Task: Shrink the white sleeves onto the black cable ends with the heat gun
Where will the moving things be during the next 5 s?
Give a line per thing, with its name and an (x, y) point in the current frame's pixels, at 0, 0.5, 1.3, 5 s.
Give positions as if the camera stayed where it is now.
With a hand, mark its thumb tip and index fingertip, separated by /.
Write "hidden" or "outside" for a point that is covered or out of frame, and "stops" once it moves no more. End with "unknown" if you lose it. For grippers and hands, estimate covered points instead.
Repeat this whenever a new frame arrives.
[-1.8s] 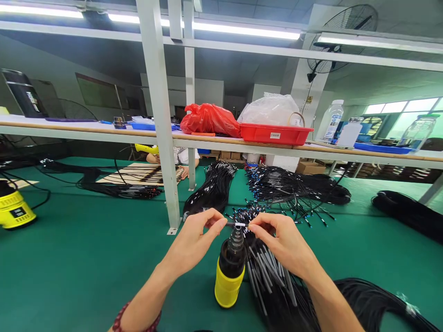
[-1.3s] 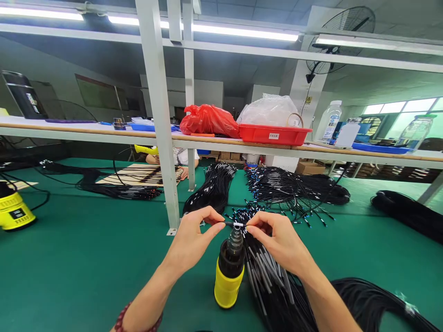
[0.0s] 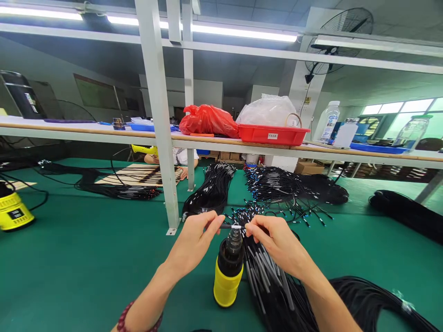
left hand: (224, 215)/(216, 237) (223, 214)/(215, 232) (222, 225)/(220, 236) unknown
right hand: (248, 224)/(250, 241) (245, 224)/(249, 240) (246, 234)/(250, 247) unknown

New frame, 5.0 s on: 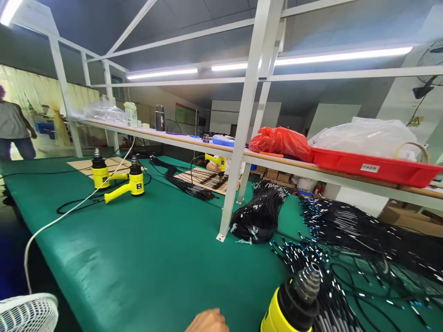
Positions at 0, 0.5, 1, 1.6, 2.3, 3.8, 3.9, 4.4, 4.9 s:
black cable with white sleeve: hidden hidden outside (330, 277) (321, 259) (320, 257) stops

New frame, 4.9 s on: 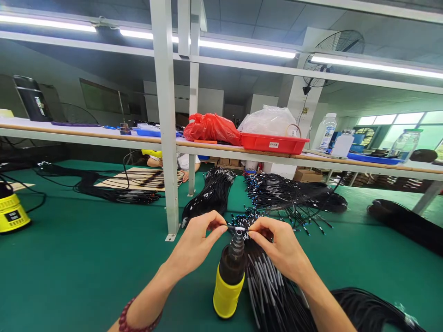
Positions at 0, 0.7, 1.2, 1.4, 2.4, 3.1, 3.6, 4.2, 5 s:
black cable with white sleeve: (239, 229) (238, 230) (239, 235) (239, 233) (241, 230) (282, 271) hidden hidden hidden
black cable with white sleeve: hidden hidden hidden hidden hidden hidden outside (191, 329) (246, 246)
left hand: (228, 226)/(226, 232) (226, 224)/(223, 232) (226, 221)/(214, 242) (227, 223)/(220, 247) (228, 226)/(226, 231) (175, 321)/(183, 314) outside (181, 322)/(176, 329) (228, 245)/(222, 255)
right hand: (250, 231)/(250, 239) (249, 231)/(250, 242) (251, 234)/(251, 250) (252, 233)/(252, 247) (251, 233)/(254, 242) (281, 267)/(281, 271) (268, 286)/(265, 285) (259, 307)/(252, 295) (255, 242)/(264, 260)

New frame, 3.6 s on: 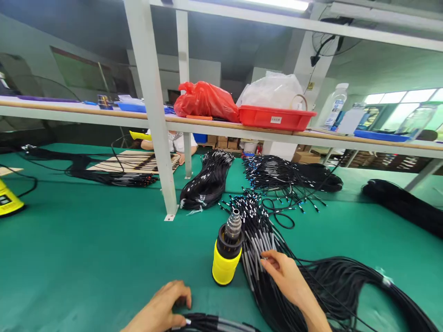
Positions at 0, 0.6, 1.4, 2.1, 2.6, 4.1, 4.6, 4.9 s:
black cable with white sleeve: (188, 321) (190, 297) (242, 226) (237, 211) stops
left hand: (177, 324)/(188, 308) (179, 293)/(175, 298) (222, 226)/(217, 235) (225, 204)/(216, 220) (225, 205)/(220, 214) (225, 202)/(220, 219) (223, 207)/(223, 211) (221, 200)/(214, 219)
right hand: (263, 259)/(260, 258) (254, 278)/(247, 268) (251, 223)/(260, 239) (245, 211)/(251, 221) (245, 211)/(249, 218) (248, 212)/(245, 221) (247, 213)/(246, 215) (246, 211)/(247, 225)

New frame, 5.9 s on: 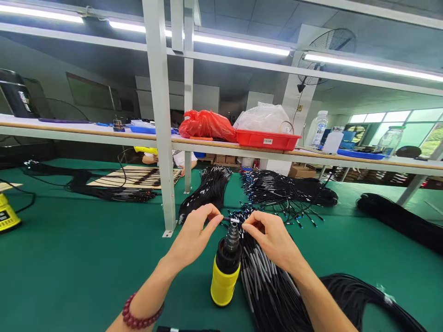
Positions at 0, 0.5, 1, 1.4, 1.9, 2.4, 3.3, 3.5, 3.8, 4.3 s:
black cable with white sleeve: (235, 220) (234, 223) (236, 222) (235, 223) (235, 222) (236, 225) (264, 237) hidden hidden hidden
black cable with white sleeve: hidden hidden hidden hidden hidden hidden hidden outside (181, 321) (217, 251)
left hand: (223, 214)/(220, 225) (222, 212)/(217, 230) (224, 210)/(220, 232) (224, 211)/(216, 234) (224, 215)/(224, 223) (224, 212)/(215, 233) (170, 331)/(174, 331) outside (169, 320)/(166, 323) (216, 249)/(210, 257)
right hand: (244, 223)/(246, 234) (244, 223)/(246, 238) (245, 225)/(248, 235) (245, 224)/(245, 237) (244, 223)/(243, 231) (245, 221)/(248, 239) (264, 238)/(263, 238) (264, 236)/(263, 236) (266, 232)/(262, 233) (241, 274)/(229, 263)

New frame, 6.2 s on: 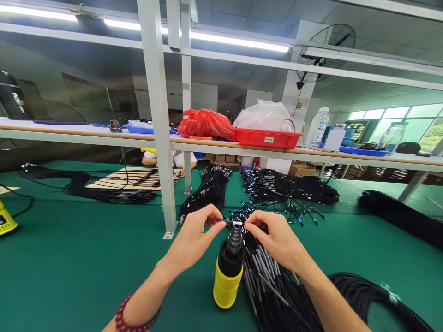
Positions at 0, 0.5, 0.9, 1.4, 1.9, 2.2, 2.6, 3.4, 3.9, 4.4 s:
left hand: (226, 219)/(222, 225) (226, 217)/(218, 233) (224, 213)/(218, 232) (227, 218)/(224, 229) (227, 221)/(225, 224) (227, 221)/(224, 226) (226, 216)/(218, 232) (224, 216)/(217, 230) (222, 213)/(213, 233) (224, 219)/(221, 224)

